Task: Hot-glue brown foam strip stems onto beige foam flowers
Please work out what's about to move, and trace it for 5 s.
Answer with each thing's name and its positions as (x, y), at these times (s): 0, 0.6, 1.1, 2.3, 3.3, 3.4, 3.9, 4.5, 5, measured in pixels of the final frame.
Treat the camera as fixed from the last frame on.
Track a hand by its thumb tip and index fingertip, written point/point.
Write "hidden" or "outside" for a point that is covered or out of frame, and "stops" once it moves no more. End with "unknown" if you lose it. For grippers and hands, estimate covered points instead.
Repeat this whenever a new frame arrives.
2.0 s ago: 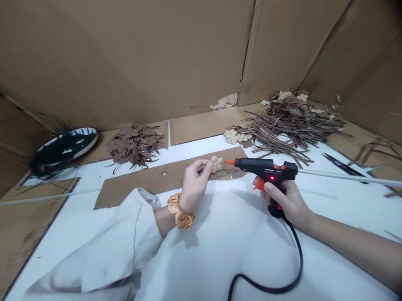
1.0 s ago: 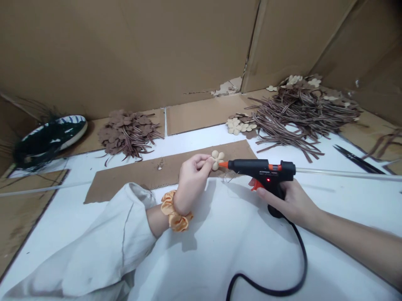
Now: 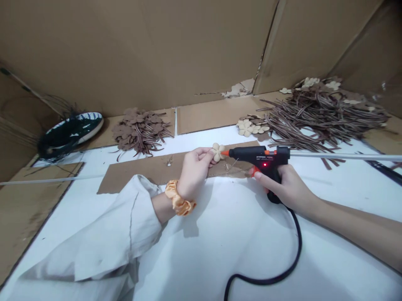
right hand: (252, 173)/(251, 178) (252, 173)/(253, 179) (253, 172)/(253, 178) (255, 173)/(265, 184) (255, 174)/(268, 186) stops

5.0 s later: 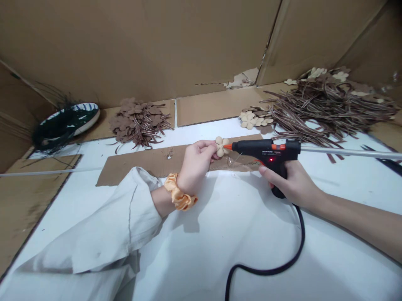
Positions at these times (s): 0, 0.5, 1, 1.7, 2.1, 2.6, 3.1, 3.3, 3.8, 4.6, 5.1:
black and orange hot glue gun: (268, 151) (269, 152) (268, 151) (268, 151) (267, 152) (266, 148) (269, 146) (269, 150) (265, 158) (261, 158) (261, 158)
beige foam flower: (221, 147) (221, 147) (221, 147) (220, 146) (220, 145) (219, 143) (216, 146) (213, 151) (209, 154) stops
left hand: (218, 147)/(222, 148) (218, 147)/(222, 149) (217, 147)/(222, 149) (218, 146)/(222, 149) (216, 146)/(221, 146) (214, 145)/(217, 144) (212, 143)/(213, 138) (210, 145)/(211, 145) (204, 161)/(206, 148) (208, 158)/(204, 152) (206, 158)/(204, 152)
right hand: (257, 167)/(270, 180) (258, 167)/(270, 178) (257, 166)/(268, 176) (257, 167)/(263, 174) (256, 168)/(269, 178) (257, 163)/(267, 175) (260, 165)/(279, 173) (261, 166)/(292, 176) (257, 167)/(288, 177) (295, 133)/(301, 137) (290, 130)/(287, 130)

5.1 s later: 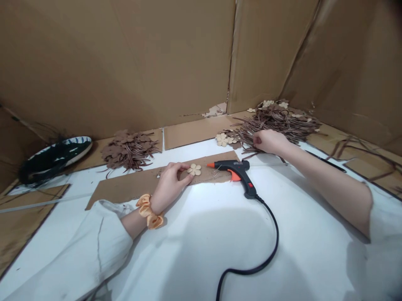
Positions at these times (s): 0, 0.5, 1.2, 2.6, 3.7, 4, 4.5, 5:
brown foam strip: hidden hidden (264, 129) (214, 186) (217, 181) (216, 177) (214, 179) (211, 195)
left hand: (192, 174)/(190, 170) (192, 175)/(190, 170) (191, 175)/(191, 170) (201, 188)/(210, 188) (221, 195)/(222, 198) (229, 206)/(224, 206) (220, 199)/(214, 195) (210, 191)/(216, 195)
right hand: (256, 145)/(255, 146) (259, 142)/(258, 143) (267, 130)/(265, 132) (210, 187)/(213, 183) (212, 172)/(216, 169) (215, 168)/(220, 166) (214, 169)/(217, 162) (212, 194)/(213, 186)

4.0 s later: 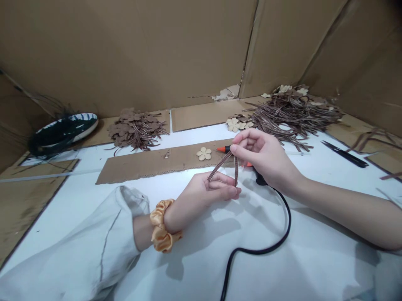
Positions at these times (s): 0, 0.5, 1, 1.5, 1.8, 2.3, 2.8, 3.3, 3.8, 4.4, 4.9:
brown foam strip: (229, 159) (227, 160) (225, 175) (223, 188) (219, 186) (212, 171) (210, 171) (211, 174) (220, 185) (221, 184) (215, 174)
left hand: (242, 188)/(236, 188) (233, 180)/(225, 177) (224, 172)/(229, 176) (230, 173)/(232, 188) (222, 169)/(225, 179) (213, 156)/(213, 171) (210, 153)/(206, 171) (210, 155)/(209, 174) (216, 160)/(218, 173) (223, 164)/(219, 170) (215, 157)/(212, 163)
right hand: (229, 149)/(234, 147) (229, 149)/(232, 142) (226, 174)/(228, 166) (224, 175)/(225, 173) (218, 183)/(221, 169) (216, 183)/(217, 187) (213, 182)/(212, 187) (213, 184)/(211, 188) (213, 176)/(219, 185) (213, 176)/(220, 183) (219, 159)/(213, 179)

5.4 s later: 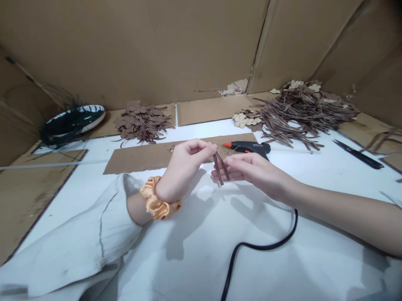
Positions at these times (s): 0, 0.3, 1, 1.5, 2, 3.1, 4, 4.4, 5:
brown foam strip: (219, 166) (223, 172) (228, 180) (230, 165) (228, 168) (232, 179) (234, 182) (239, 179) (240, 166)
left hand: (219, 148)/(216, 154) (222, 154)/(217, 161) (221, 158)/(218, 164) (219, 158)/(219, 155) (221, 170)/(226, 166) (220, 164)/(218, 171) (221, 165)/(217, 171) (223, 166)/(219, 173) (214, 147)/(214, 147)
right hand: (222, 159)/(216, 174) (220, 170)/(222, 176) (220, 169)/(225, 171) (228, 164)/(230, 169) (234, 165)/(230, 177) (223, 174)/(225, 173) (222, 178)/(218, 169) (222, 171)/(225, 172) (232, 153)/(234, 159)

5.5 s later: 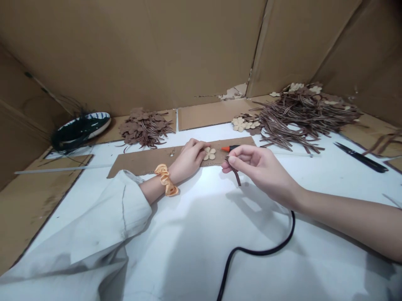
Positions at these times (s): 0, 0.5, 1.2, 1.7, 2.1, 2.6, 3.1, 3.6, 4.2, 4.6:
beige foam flower: (209, 154) (213, 153) (220, 161) (221, 162) stops
brown foam strip: (234, 171) (236, 176) (239, 176) (239, 177) (237, 179) (240, 180) (242, 182) (244, 182) (229, 174) (229, 173)
left hand: (205, 151)/(211, 147) (213, 155)/(212, 159) (217, 165)/(217, 168) (217, 166)/(218, 168) (219, 166)/(221, 168) (219, 167)/(222, 169) (220, 168)/(223, 169) (220, 168)/(223, 168) (227, 169)/(223, 173) (225, 169)/(221, 176)
right hand: (225, 157)/(230, 164) (224, 167)/(226, 171) (227, 166)/(226, 171) (226, 165)/(226, 171) (227, 166)/(227, 170) (226, 166)/(228, 171) (226, 167)/(232, 172) (226, 167)/(238, 164) (226, 168)/(240, 166) (226, 168)/(241, 168)

